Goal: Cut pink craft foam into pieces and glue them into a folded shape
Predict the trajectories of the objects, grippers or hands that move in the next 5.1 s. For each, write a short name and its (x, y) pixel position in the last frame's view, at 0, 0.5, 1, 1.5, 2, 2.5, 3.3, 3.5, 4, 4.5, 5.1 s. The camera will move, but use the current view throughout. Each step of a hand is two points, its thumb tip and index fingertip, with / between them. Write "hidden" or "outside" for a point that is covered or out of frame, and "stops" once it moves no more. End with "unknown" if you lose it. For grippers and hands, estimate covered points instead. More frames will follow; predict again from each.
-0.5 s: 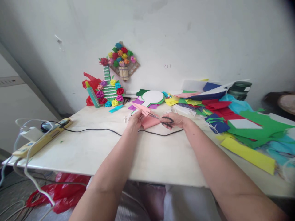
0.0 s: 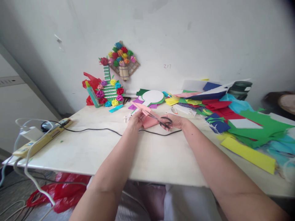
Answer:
right hand: (159, 120)/(161, 124) (156, 119)/(158, 124) (154, 119)/(157, 123) (154, 120)/(158, 124) (154, 124)/(155, 125) (155, 122)/(158, 124) (154, 120)/(157, 125) stops

